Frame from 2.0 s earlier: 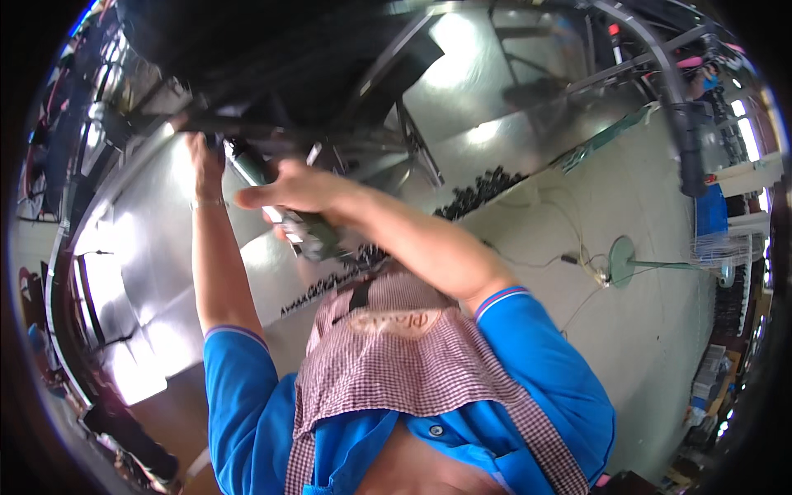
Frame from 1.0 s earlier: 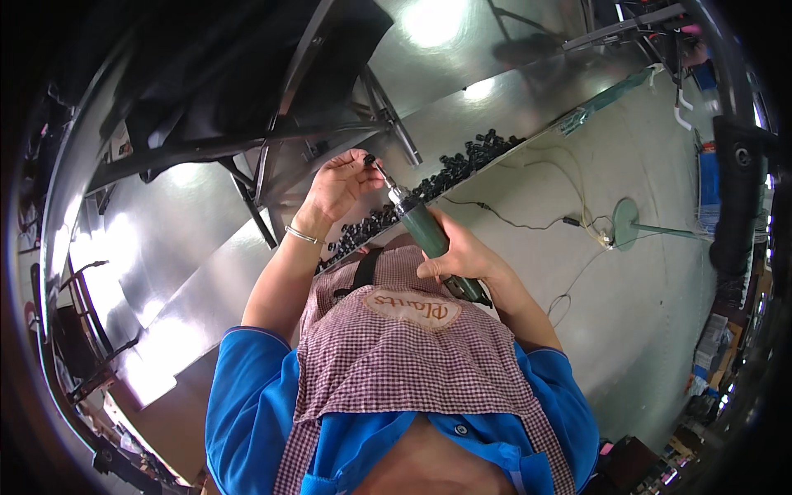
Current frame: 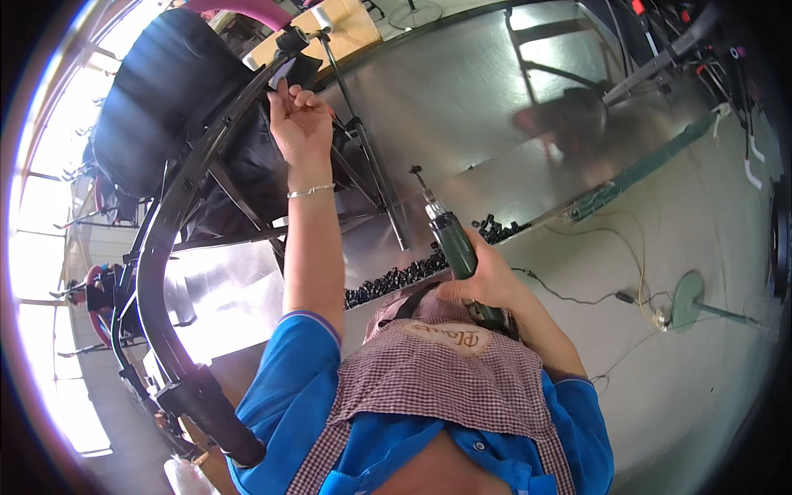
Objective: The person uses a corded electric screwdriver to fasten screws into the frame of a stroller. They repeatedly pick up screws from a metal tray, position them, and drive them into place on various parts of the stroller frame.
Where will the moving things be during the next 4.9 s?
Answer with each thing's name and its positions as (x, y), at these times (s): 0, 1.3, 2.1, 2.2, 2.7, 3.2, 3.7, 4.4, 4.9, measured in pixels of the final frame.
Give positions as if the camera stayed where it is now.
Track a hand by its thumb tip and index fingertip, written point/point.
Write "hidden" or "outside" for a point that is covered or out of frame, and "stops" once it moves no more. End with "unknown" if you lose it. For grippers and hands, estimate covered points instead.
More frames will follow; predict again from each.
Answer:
green corded electric screwdriver: (459, 254) (461, 258) (439, 244) (443, 247) (406, 218) (330, 160) (302, 165) (301, 224) (467, 256)
black stroller with pink handle: (210, 167) (208, 172) (205, 172) (208, 175) (220, 171) (214, 173) (211, 173) (171, 214) (207, 189)
screw with black plastic clip: (416, 170) (420, 181) (395, 172) (387, 165) (343, 125) (272, 105) (275, 99) hidden hidden
left hand: (273, 94)/(288, 85) (284, 110)/(280, 113) (279, 109)/(274, 106) (292, 105)/(280, 105) (308, 96)/(304, 97) (298, 92)/(298, 95) (297, 94)/(299, 93) (227, 127)/(235, 120) (433, 243)/(438, 238)
right hand: (437, 296)/(448, 228) (443, 294)/(447, 245) (423, 280)/(430, 238) (423, 278)/(431, 239) (387, 251)/(402, 207) (327, 184)/(335, 145) (300, 174)/(309, 163) (264, 256)/(296, 219) (445, 279)/(456, 239)

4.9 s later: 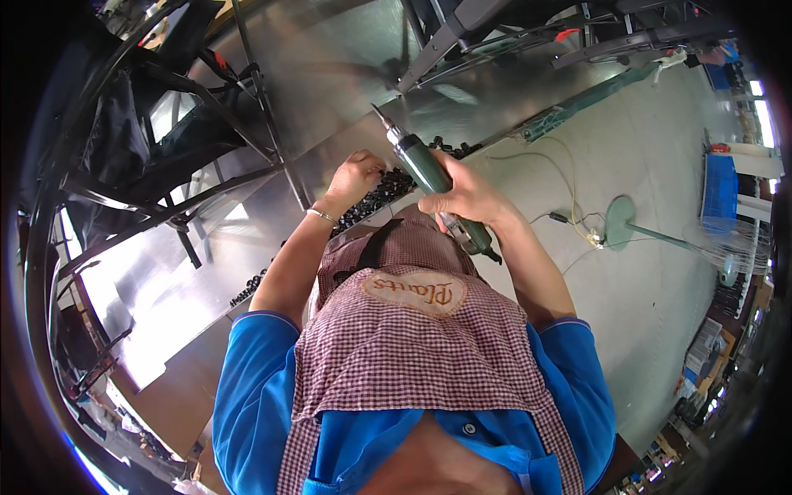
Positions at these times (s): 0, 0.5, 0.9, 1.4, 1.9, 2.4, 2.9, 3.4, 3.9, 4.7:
green corded electric screwdriver: (433, 179) (421, 203) (407, 197) (390, 191) (385, 196) (380, 183) (374, 194) (374, 188) (388, 181) (280, 147)
black stroller with pink handle: (124, 142) (124, 142) (124, 142) (124, 142) (124, 142) (124, 142) (96, 165) (100, 167) (103, 173) (109, 167)
screw with black plastic clip: hidden (349, 140) (339, 138) (316, 128) (309, 128) (302, 103) (291, 119) (294, 109) (307, 102) hidden
left hand: (375, 173)/(380, 167) (343, 137)/(349, 137) (334, 132)/(342, 135) (307, 126)/(314, 127) (300, 121)/(308, 123) (237, 68)/(202, 59) (187, 82)/(177, 90) (180, 90)/(170, 96) (188, 77)/(180, 84) (199, 90)/(191, 89)
right hand: (417, 208)/(413, 163) (414, 248)/(405, 177) (403, 249)/(394, 180) (382, 245)/(380, 163) (388, 241)/(367, 189) (380, 234)/(354, 168) (380, 249)/(353, 180) (376, 240)/(353, 176) (388, 229)/(370, 172) (270, 193)/(264, 142)

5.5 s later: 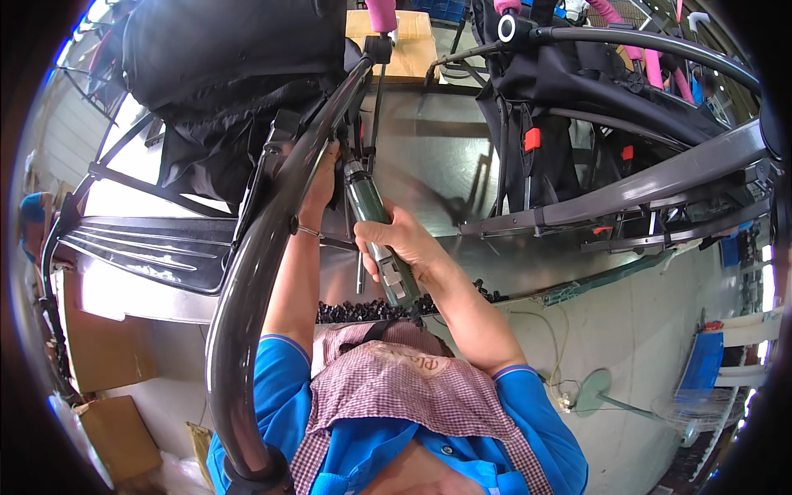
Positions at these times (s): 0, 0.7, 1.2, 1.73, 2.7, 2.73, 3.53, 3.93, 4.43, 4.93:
green corded electric screwdriver: (375, 229) (361, 232) (386, 247) (345, 161) (276, 166) (287, 164) (427, 279) (451, 331) (436, 344) (441, 344)
black stroller with pink handle: (235, 130) (232, 122) (239, 121) (73, 331) (58, 211) (62, 200) (74, 209) stops
screw with black plastic clip: hidden hidden hidden hidden hidden hidden hidden hidden (389, 279) (415, 270)
left hand: (328, 147)/(327, 137) (333, 136)/(330, 129) (329, 194)/(331, 183) (293, 489)/(271, 411) (218, 209)/(206, 210) (212, 199)/(202, 203) (331, 263)/(334, 257) (372, 296)/(377, 295) (387, 275)/(387, 281) (415, 264)/(416, 267)
right hand: (357, 226)/(362, 219) (356, 184)/(346, 215) (378, 211)/(369, 224) (384, 115)/(310, 140) (260, 174)/(273, 172) (272, 171)/(286, 171) (397, 298)/(430, 255) (422, 350)/(458, 309) (419, 370)/(441, 321) (428, 368)/(435, 324)

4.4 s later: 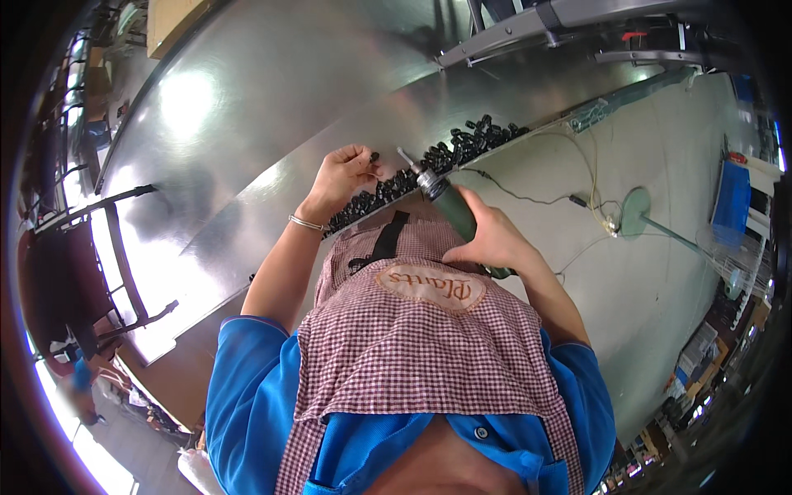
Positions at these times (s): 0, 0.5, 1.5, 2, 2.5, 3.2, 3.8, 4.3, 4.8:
green corded electric screwdriver: (459, 217) (464, 219) (590, 182) (539, 120) (462, 177) (268, 195) (252, 161) (248, 152) (253, 128)
black stroller with pink handle: (582, 19) (582, 19) hidden outside outside outside outside outside outside
screw with black plastic clip: (374, 157) (396, 138) (435, 19) outside outside (153, 43) hidden hidden hidden
left hand: (369, 154)/(373, 160) (392, 131)/(396, 134) outside (124, 310)/(133, 201) (172, 64)/(167, 66) (191, 25)/(184, 13) (191, 29)/(186, 9) (178, 30)/(181, 9) (190, 17)/(189, 4)
right hand: (449, 257)/(455, 186) (458, 256)/(448, 194) (562, 218)/(585, 146) (526, 210)/(497, 68) (460, 277)/(409, 141) (218, 279)/(255, 168) (181, 218)/(239, 134) (189, 233)/(238, 124) (191, 201)/(239, 93)

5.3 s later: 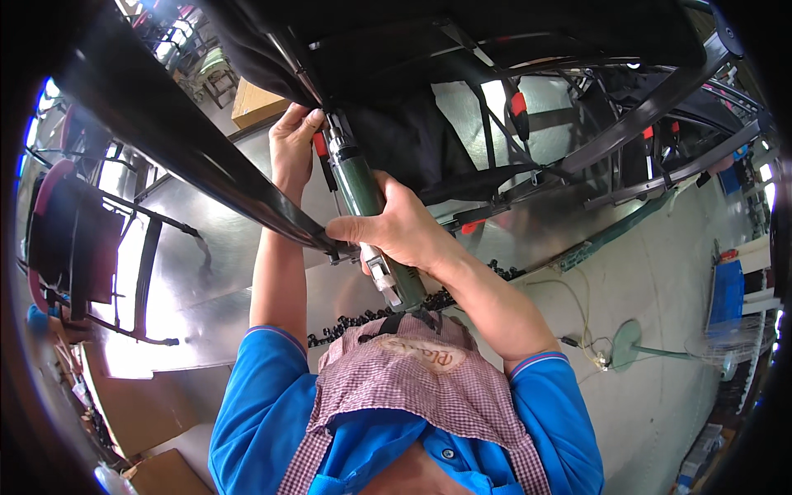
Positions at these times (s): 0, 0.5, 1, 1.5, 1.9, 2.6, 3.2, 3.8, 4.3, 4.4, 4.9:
green corded electric screwdriver: (368, 213) (390, 213) (491, 307) (508, 318) (493, 325) (523, 329) (566, 296) (575, 221) (556, 182) stops
black stroller with pink handle: (415, 87) (423, 146) (423, 188) (423, 188) (423, 188) (423, 188) (384, 77) (380, 67) (373, 74) (373, 73) (380, 74)
screw with black plastic clip: hidden hidden hidden (416, 297) (425, 270) (473, 260) (538, 205) (566, 105) hidden hidden hidden
left hand: (320, 112)/(320, 100) (307, 117)/(308, 107) (385, 300)/(390, 295) (416, 302)/(412, 296) (420, 268)/(424, 270) (472, 247)/(469, 249) (515, 95)/(494, 70) (491, 81)/(480, 71) (487, 77)/(482, 65) stops
right hand: (325, 230)/(353, 189) (357, 214)/(365, 201) (504, 363)/(472, 271) (506, 360)/(492, 293) (485, 363)/(480, 300) (536, 376)/(498, 312) (571, 346)/(545, 274) (572, 245)/(553, 191) (554, 154)/(536, 164) (554, 151)/(534, 161) (562, 150)/(541, 162)

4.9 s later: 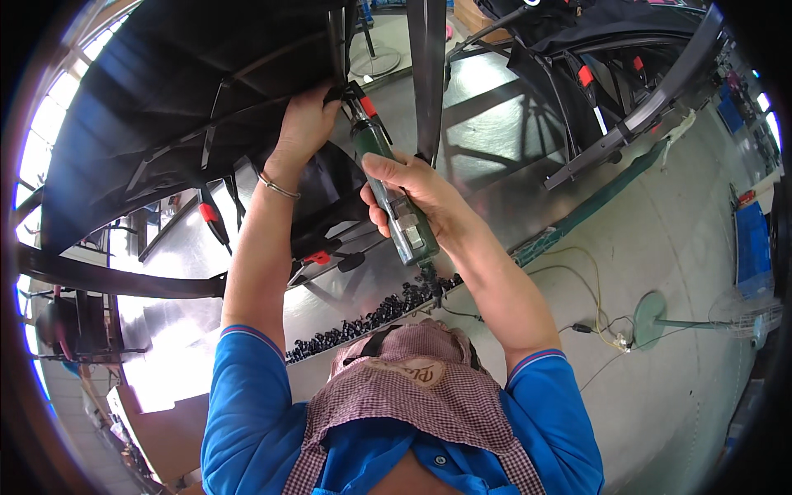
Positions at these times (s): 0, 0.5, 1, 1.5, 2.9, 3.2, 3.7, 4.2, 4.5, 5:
green corded electric screwdriver: (390, 188) (387, 184) (379, 187) (371, 183) (253, 292) (226, 321) (325, 340) (320, 364) (324, 361) (395, 338)
black stroller with pink handle: (254, 130) (248, 127) (248, 123) (251, 127) (141, 301) (142, 369) (128, 357) stops
screw with black plastic clip: hidden hidden hidden hidden hidden hidden hidden (288, 318) (283, 310) (366, 263)
left hand: (337, 100)/(336, 81) (336, 96)/(335, 84) (336, 93)/(335, 84) (334, 92)/(335, 85) (181, 357)/(175, 352) (142, 375)/(131, 372) (278, 353)/(275, 348) (285, 316)/(288, 318) (281, 307)/(282, 308) (355, 252)/(363, 253)
right hand: (366, 158)/(375, 172) (364, 153)/(374, 168) (335, 163)/(361, 167) (322, 172)/(355, 161) (226, 274)/(237, 252) (207, 310)/(219, 297) (313, 344)/(329, 326) (314, 394)/(316, 338) (317, 390)/(319, 334) (374, 365)/(396, 311)

